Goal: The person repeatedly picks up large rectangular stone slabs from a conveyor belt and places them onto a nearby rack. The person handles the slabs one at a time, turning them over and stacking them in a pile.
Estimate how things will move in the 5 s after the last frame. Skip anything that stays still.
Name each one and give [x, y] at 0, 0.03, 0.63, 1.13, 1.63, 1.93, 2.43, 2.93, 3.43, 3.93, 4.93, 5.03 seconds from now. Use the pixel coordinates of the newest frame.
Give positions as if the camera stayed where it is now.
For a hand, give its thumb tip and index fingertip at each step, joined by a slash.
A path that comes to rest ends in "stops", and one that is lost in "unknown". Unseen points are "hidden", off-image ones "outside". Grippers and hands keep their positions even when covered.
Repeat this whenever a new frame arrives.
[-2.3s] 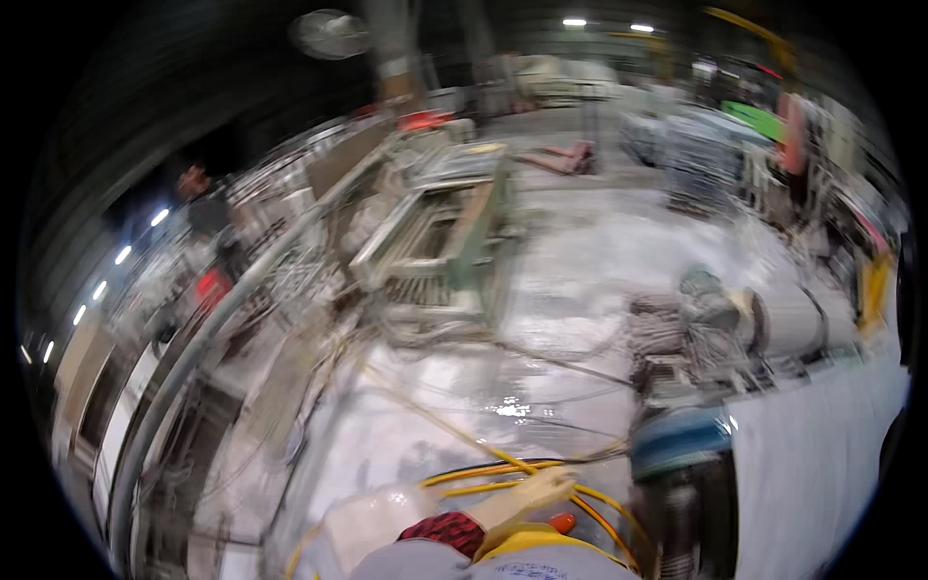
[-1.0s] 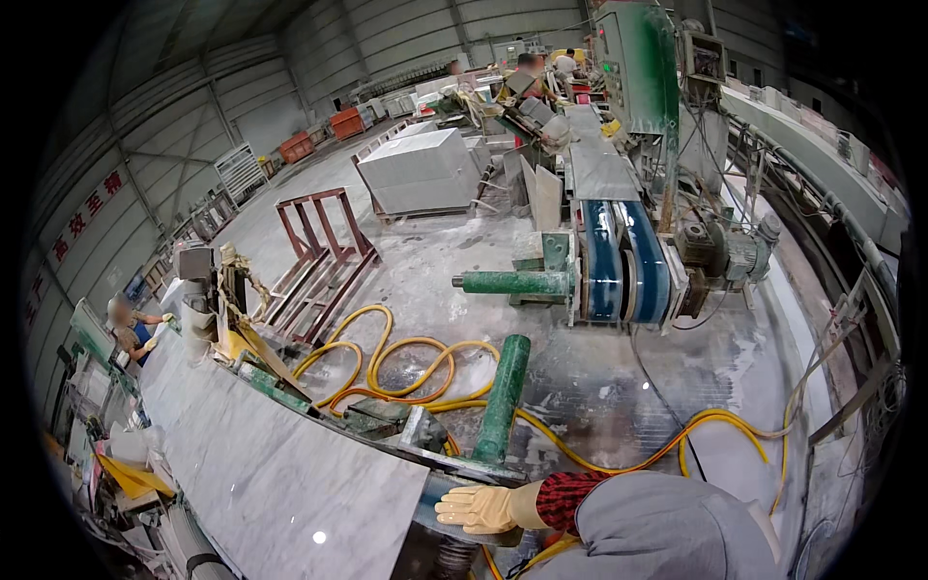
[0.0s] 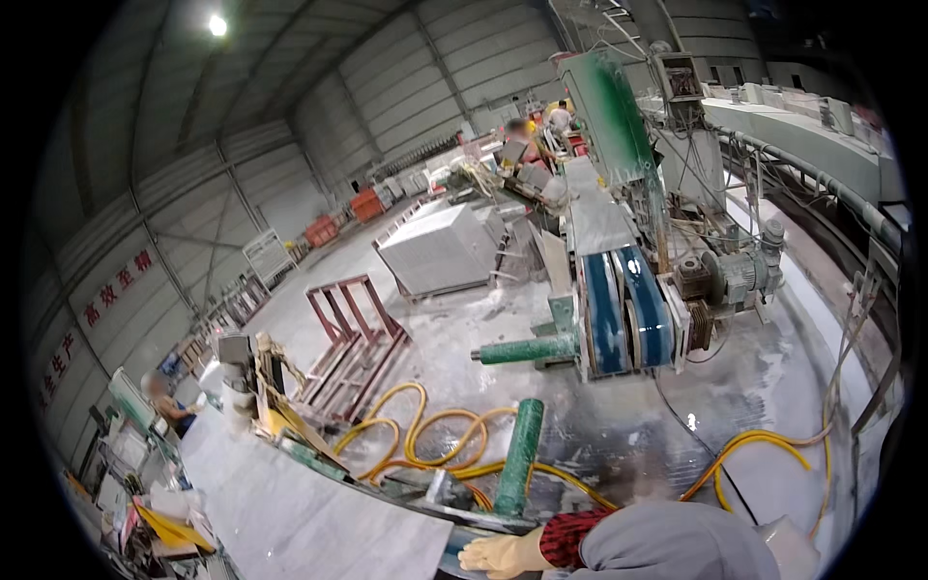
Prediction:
white marble slab: [380, 548] [380, 548] [380, 548] [380, 548] [380, 548] [380, 548] [380, 548] outside outside outside outside outside
right hand: [493, 576]/[467, 567] [493, 578]/[468, 567] outside/[471, 575] [503, 579]/[472, 570] [507, 578]/[474, 570] [507, 578]/[476, 570] outside outside outside outside outside outside

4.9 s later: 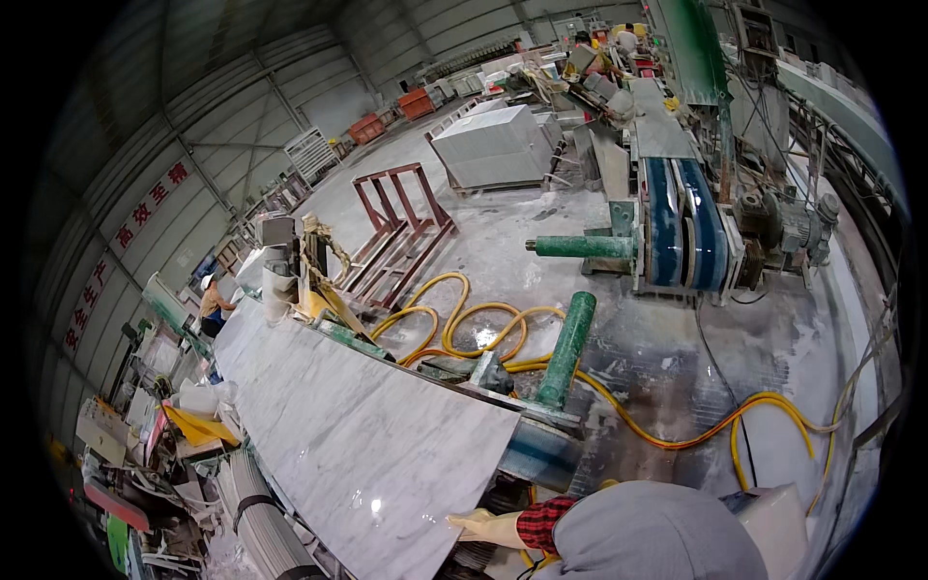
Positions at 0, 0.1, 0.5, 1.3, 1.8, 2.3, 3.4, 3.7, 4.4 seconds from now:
white marble slab: [420, 486] [419, 485] [438, 493] [483, 512] [486, 515] [489, 513] [510, 479] [516, 422] [654, 284]
left hand: outside outside outside outside outside [457, 533]/[419, 523] [421, 549]/[404, 549] [426, 512]/[413, 515] [599, 304]/[604, 314]
right hand: [443, 516]/[447, 525] [444, 516]/[447, 525] [461, 525]/[466, 526] [577, 529]/[567, 523] [551, 535]/[551, 546] [575, 545]/[566, 544] [547, 550]/[551, 556] [566, 482]/[563, 468] [698, 273]/[698, 265]

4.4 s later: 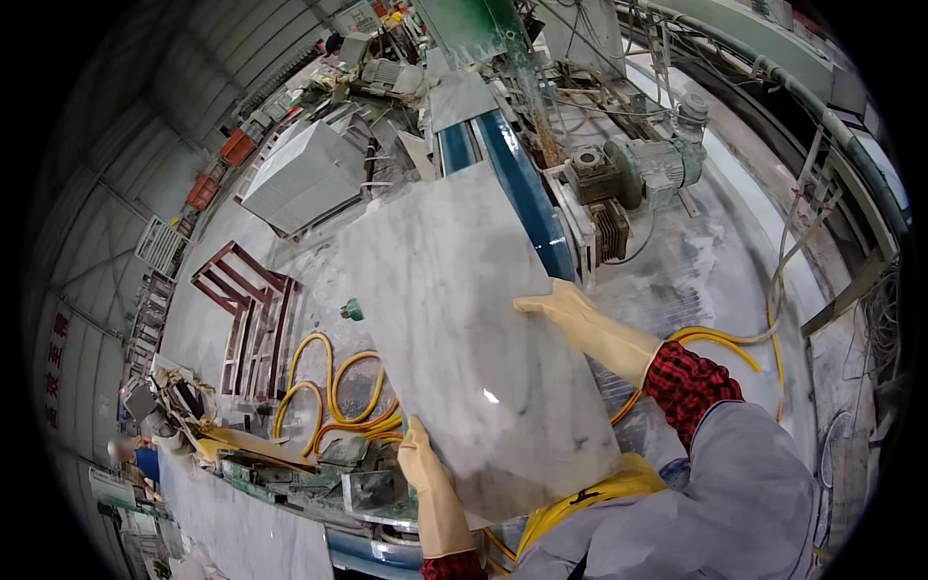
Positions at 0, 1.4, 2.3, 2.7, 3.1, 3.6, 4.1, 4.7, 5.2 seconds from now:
white marble slab: [478, 341] [489, 206] [479, 181] [473, 165] [468, 149] [468, 144] [473, 151] [468, 153] hidden
left hand: [410, 418]/[426, 413] [470, 324]/[481, 334] [481, 294]/[501, 308] [477, 272]/[488, 280] [467, 242]/[482, 249] [467, 229]/[479, 234] [472, 219]/[484, 225] [396, 430]/[413, 425] [502, 510]/[510, 501]
right hand: [529, 314]/[528, 296] [584, 310]/[581, 318] [569, 293]/[563, 308] [559, 254]/[548, 270] [545, 221]/[536, 236] [543, 208]/[533, 221] [543, 205]/[534, 218] [453, 265]/[463, 282] [456, 378]/[471, 394]

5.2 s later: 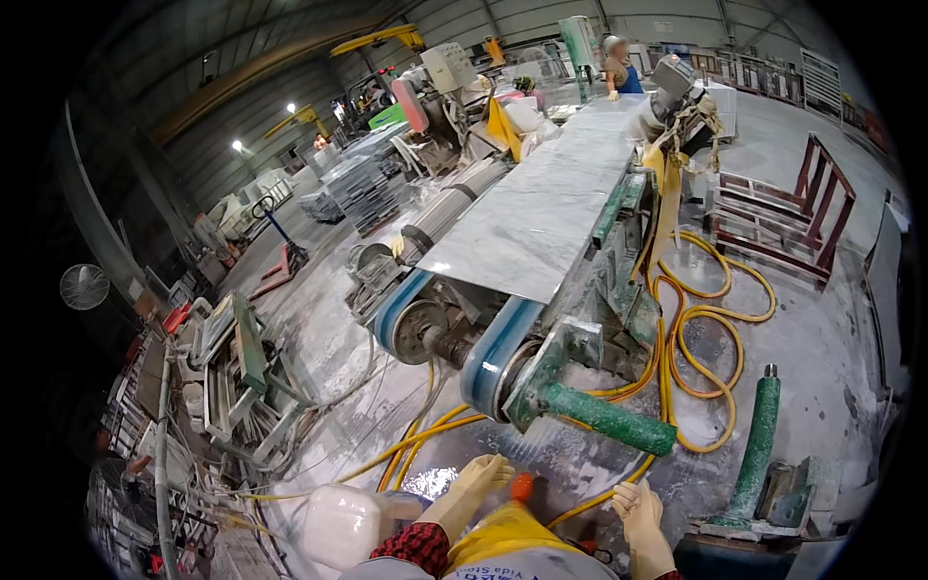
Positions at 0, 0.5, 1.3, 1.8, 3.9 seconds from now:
left hand: [503, 455]/[510, 463] [485, 457]/[493, 462] [389, 439]/[399, 445] [384, 388]/[389, 395] [445, 293]/[443, 277]
right hand: [649, 478]/[626, 483] [585, 438]/[570, 450] [535, 336]/[541, 314] [533, 342]/[542, 320] [578, 335]/[585, 317]

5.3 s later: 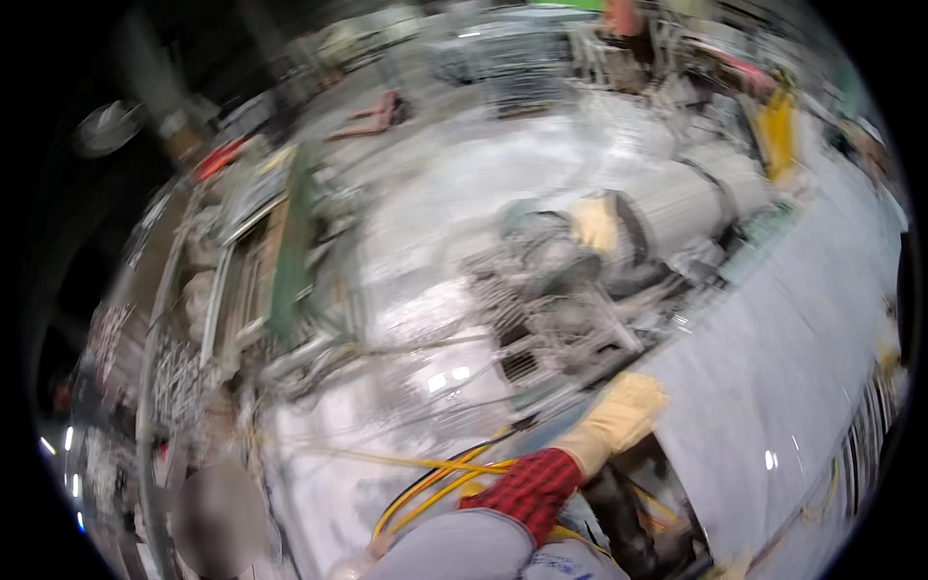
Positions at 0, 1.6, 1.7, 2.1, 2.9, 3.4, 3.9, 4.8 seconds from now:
left hand: [649, 428]/[659, 404] [639, 422]/[651, 397] [638, 421]/[650, 396] [623, 410]/[635, 386] [622, 413]/[633, 389] [619, 421]/[628, 402] [632, 433]/[644, 409] [626, 436]/[635, 416]
right hand: [728, 558]/[747, 550] [712, 551]/[732, 546] [712, 552]/[732, 547] [712, 555]/[730, 550] [708, 558]/[728, 553] [715, 561]/[720, 556] [709, 529]/[723, 516] [716, 537]/[729, 522]

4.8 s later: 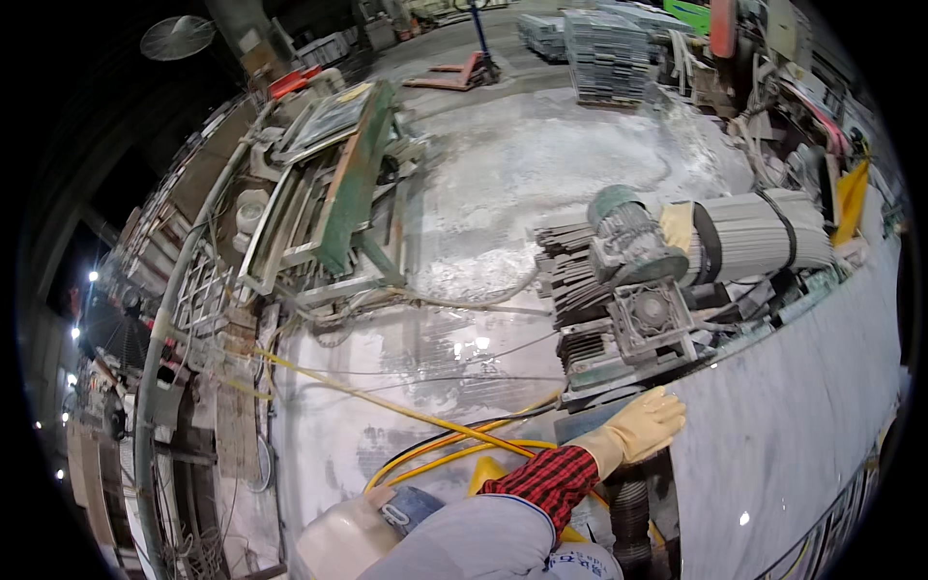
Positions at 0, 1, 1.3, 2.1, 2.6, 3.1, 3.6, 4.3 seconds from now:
left hand: [667, 440]/[681, 422] [643, 424]/[660, 410] [639, 423]/[659, 406] [635, 425]/[653, 408] [629, 425]/[652, 408] [635, 459]/[672, 439] [647, 459]/[691, 458] [653, 460]/[689, 464]
right hand: [710, 562]/[725, 551] outside outside outside outside outside unknown

